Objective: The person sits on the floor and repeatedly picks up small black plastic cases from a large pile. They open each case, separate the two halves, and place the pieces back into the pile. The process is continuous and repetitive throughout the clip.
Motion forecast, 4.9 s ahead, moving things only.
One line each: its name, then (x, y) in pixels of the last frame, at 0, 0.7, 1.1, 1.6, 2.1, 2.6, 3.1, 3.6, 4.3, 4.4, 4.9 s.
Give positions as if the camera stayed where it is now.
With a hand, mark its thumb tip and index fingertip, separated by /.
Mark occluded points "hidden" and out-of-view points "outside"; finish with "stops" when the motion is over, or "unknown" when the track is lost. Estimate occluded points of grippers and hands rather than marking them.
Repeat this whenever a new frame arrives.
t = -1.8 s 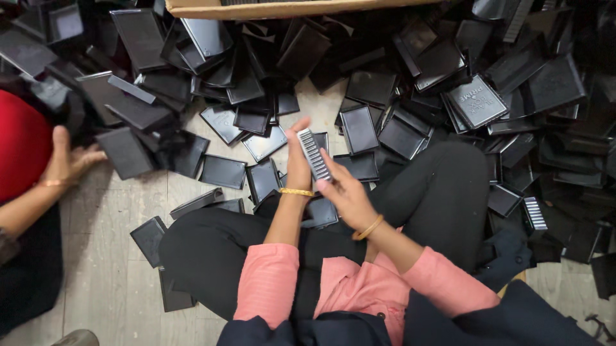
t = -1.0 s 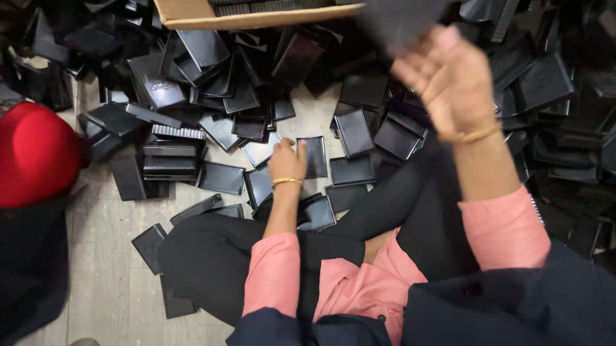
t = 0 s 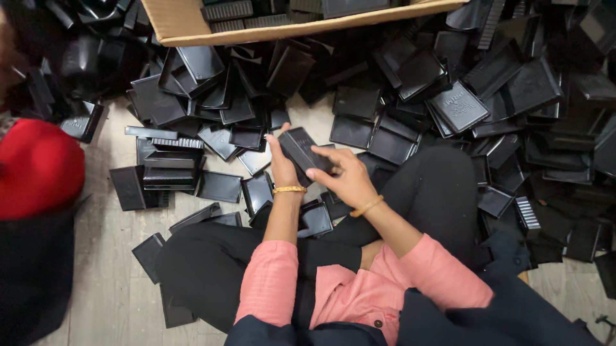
black plastic case lid: (296, 161) (313, 174) hidden hidden hidden hidden hidden hidden hidden hidden hidden
black plastic case half: (307, 152) (316, 168) hidden hidden hidden hidden hidden hidden hidden hidden hidden
black plastic case lid: hidden hidden hidden hidden (300, 155) (320, 144) (343, 133) (330, 157) (314, 164) (323, 174) (338, 54)
black ribbed case half: hidden hidden hidden hidden (379, 136) (369, 137) (382, 139) (337, 157) (320, 163) (326, 172) (339, 50)
left hand: (269, 137)/(293, 126) (286, 133)/(287, 148) (288, 180)/(271, 168) (290, 173)/(269, 156) (294, 150)/(280, 132) (329, 125)/(328, 103) (330, 153)/(322, 130) (312, 149)/(319, 129) (298, 140)/(310, 131) (306, 136)/(307, 146) (304, 128)/(297, 123)
right hand: (312, 175)/(316, 149) (322, 177)/(338, 175) (404, 81)/(387, 76) (397, 109)/(413, 62) (378, 147)/(379, 121) (360, 153)/(378, 125) (363, 153)/(381, 125) (331, 185)/(344, 150) (335, 180)/(329, 161) (343, 175)/(329, 168) (371, 81)/(377, 91)

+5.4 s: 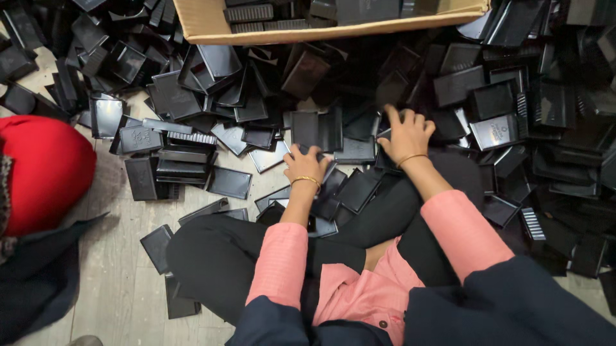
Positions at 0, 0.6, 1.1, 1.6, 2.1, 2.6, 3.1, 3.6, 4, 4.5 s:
black plastic case lid: hidden (320, 156) (335, 176) (341, 178) (337, 179) hidden hidden hidden hidden hidden
black ribbed case half: (389, 149) (388, 157) (362, 162) (351, 174) (347, 172) outside hidden hidden hidden hidden
black plastic case lid: hidden hidden hidden hidden hidden hidden (316, 140) (337, 169) (337, 174) (336, 168)
black ribbed case half: hidden hidden hidden (397, 156) (397, 156) (397, 156) (380, 154) (347, 167) (344, 172) (339, 163)
left hand: (328, 162)/(315, 149) (297, 151)/(301, 135) (317, 149)/(333, 140) (329, 148)/(340, 139) (319, 143)/(308, 162) (341, 132)/(335, 129) (305, 143)/(298, 122) (324, 146)/(336, 135) (322, 146)/(339, 134) (309, 137)/(307, 151)
right hand: (379, 139)/(386, 105) (395, 163)/(395, 139) (356, 170)/(371, 141) (340, 187)/(353, 161) (354, 186)/(354, 176) (434, 89)/(426, 69) (384, 159)/(391, 130) (344, 168)/(352, 144) (347, 176)/(348, 155) (347, 172)/(358, 168)

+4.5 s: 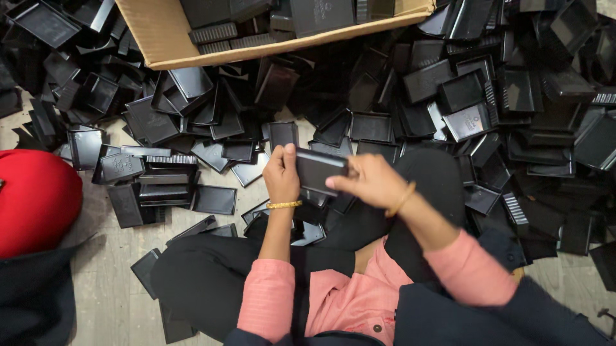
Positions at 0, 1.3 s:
left hand: (290, 146)/(291, 159) (303, 171)/(302, 150)
right hand: (329, 177)/(340, 172) (361, 155)/(358, 145)

